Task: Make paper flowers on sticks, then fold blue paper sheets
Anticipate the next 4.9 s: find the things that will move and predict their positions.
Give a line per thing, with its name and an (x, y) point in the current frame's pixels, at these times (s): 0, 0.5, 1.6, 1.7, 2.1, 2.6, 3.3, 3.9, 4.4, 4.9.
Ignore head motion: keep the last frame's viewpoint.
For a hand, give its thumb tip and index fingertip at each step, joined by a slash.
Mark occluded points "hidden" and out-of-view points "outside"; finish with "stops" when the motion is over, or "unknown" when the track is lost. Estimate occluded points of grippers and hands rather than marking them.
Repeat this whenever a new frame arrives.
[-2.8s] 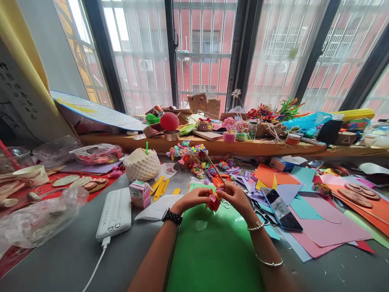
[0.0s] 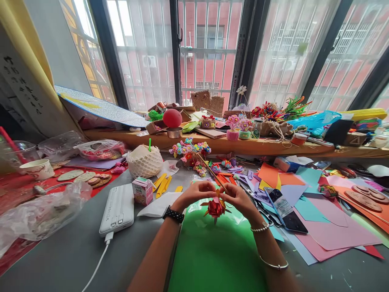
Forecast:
red and orange paper flower: (216, 208) (216, 207) (216, 209) (216, 209) (215, 206) (218, 194) (217, 193) stops
thin wooden stick: (212, 173) (209, 175) (208, 177) (209, 177) (206, 178) (216, 169) (211, 173) (212, 172) (219, 170) (212, 173)
left hand: (218, 196)/(216, 195) (218, 197)/(213, 195) (217, 198)/(212, 197) (217, 199)/(213, 198) (216, 195)/(214, 196) (217, 189)/(216, 185) (219, 195)/(217, 189) (220, 201)/(218, 184) stops
right hand: (219, 195)/(219, 195) (217, 196)/(219, 196) (215, 197)/(220, 198) (215, 197)/(221, 198) (218, 195)/(220, 197) (224, 186)/(225, 189) (222, 187)/(219, 185) (226, 187)/(223, 189) (225, 185)/(223, 185) (226, 187)/(223, 190)

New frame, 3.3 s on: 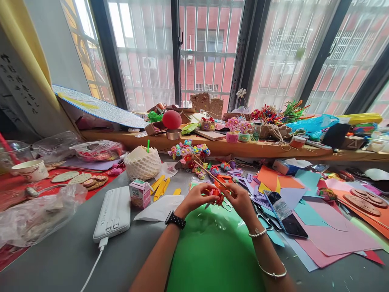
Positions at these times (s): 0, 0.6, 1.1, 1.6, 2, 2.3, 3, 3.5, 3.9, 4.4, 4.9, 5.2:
red and orange paper flower: (216, 195) (218, 193) (219, 192) (219, 194) (215, 192) (214, 190) (211, 183) (210, 182) (215, 184) (210, 184) (206, 186) (192, 179)
thin wooden stick: (211, 175) (212, 174) (219, 173) (212, 175) (210, 177) (211, 174) (215, 172) (215, 173) (219, 175) (206, 187) (218, 168) (228, 162)
left hand: (219, 198)/(217, 191) (220, 204)/(218, 186) (219, 202)/(220, 186) (220, 201)/(219, 188) (217, 196)/(217, 187) (217, 198)/(216, 184) (213, 185)/(208, 178) (215, 189)/(206, 178) (216, 192)/(212, 178) (218, 192)/(211, 177) (211, 193)/(208, 178) (198, 181)/(190, 173)
right hand: (222, 190)/(219, 187) (226, 190)/(223, 192) (225, 188)/(223, 187) (225, 189)/(223, 192) (225, 195)/(216, 188) (225, 195)/(216, 185) (225, 192)/(218, 183) (222, 190)/(217, 186) (224, 188)/(223, 189) (220, 193)/(218, 193) (226, 185)/(221, 189) (232, 184)/(229, 175)

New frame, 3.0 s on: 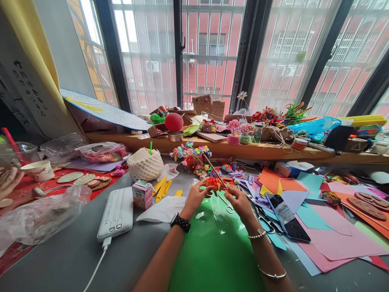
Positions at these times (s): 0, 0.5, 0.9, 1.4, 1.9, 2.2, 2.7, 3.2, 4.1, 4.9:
red and orange paper flower: (212, 184) (211, 183) (216, 186) (211, 185) (207, 187) (193, 180) (191, 180) (185, 179) (180, 179) (192, 177)
thin wooden stick: (216, 174) (216, 174) (221, 177) (208, 189) (219, 169) (229, 164) (209, 196) (205, 198) (223, 164) (258, 160)
left hand: (214, 186)/(210, 180) (216, 190)/(208, 179) (217, 193)/(213, 180) (219, 194)/(212, 178) (212, 194)/(209, 179) (199, 182)/(191, 175) (197, 181)/(190, 175) (191, 178)/(182, 174) (186, 175)/(178, 176) (199, 180)/(189, 172)
right hand: (226, 194)/(219, 184) (223, 192)/(219, 187) (225, 189)/(224, 190) (221, 195)/(219, 195) (227, 187)/(223, 191) (234, 186)/(230, 177) (222, 201)/(217, 201) (219, 206)/(213, 204) (234, 189)/(231, 180) (250, 183)/(248, 178)

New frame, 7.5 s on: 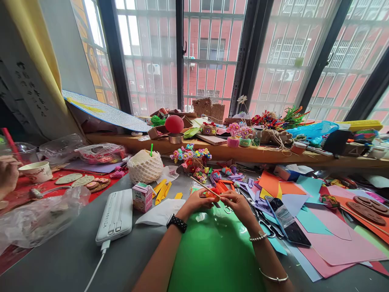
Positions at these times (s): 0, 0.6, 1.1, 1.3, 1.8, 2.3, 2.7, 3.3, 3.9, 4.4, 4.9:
red and orange paper flower: (211, 195) (213, 196) (218, 194) (219, 193) (216, 197) (215, 196) (213, 197) (215, 197) (216, 194) (220, 191) (225, 187)
left hand: (217, 200)/(215, 194) (218, 204)/(216, 197) (207, 186)/(196, 170) (214, 193)/(216, 185) (214, 200)/(215, 198) (212, 199)/(212, 200) (211, 201)/(212, 203) (212, 202)/(213, 203) (211, 200)/(212, 201) (213, 197)/(215, 201) (201, 178)/(197, 171)
right hand: (220, 198)/(217, 200) (220, 202)/(219, 202) (223, 195)/(221, 196) (221, 198)/(219, 199) (217, 200)/(215, 202) (217, 200)/(215, 202) (215, 201)/(214, 204) (216, 203)/(215, 205) (216, 199)/(216, 203) (216, 199)/(224, 202) (221, 193)/(226, 202)

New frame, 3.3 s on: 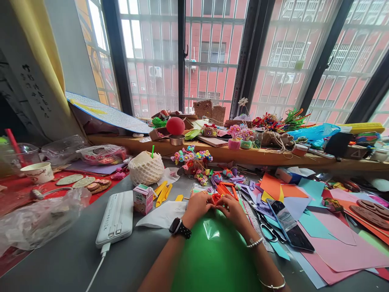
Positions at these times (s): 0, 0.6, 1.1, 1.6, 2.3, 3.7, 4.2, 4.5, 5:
red and orange paper flower: (216, 199) (217, 196) (221, 193) (226, 189) (212, 196) (216, 193) stops
thin wooden stick: hidden hidden hidden (209, 189) (198, 205) (195, 207) (197, 201) (196, 205) (196, 205)
left hand: (213, 204)/(214, 205) (212, 202)/(214, 203) (214, 200)/(216, 204) (202, 180)/(199, 173) (208, 191)/(214, 183) (212, 193)/(220, 181) (214, 191)/(222, 184) (214, 193)/(223, 185) (215, 193)/(224, 187)
right hand: (217, 206)/(217, 208) (218, 202)/(217, 205) (217, 201)/(225, 205) (223, 196)/(228, 205) (215, 204)/(219, 209) stops

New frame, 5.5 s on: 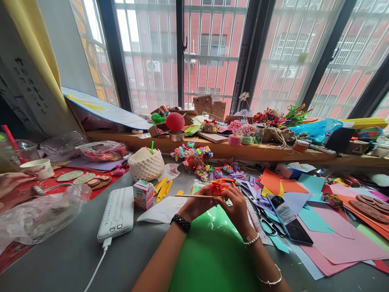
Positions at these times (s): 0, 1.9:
thin wooden stick: (198, 195) (214, 188)
right hand: (216, 198)/(220, 201) (217, 198)/(223, 194)

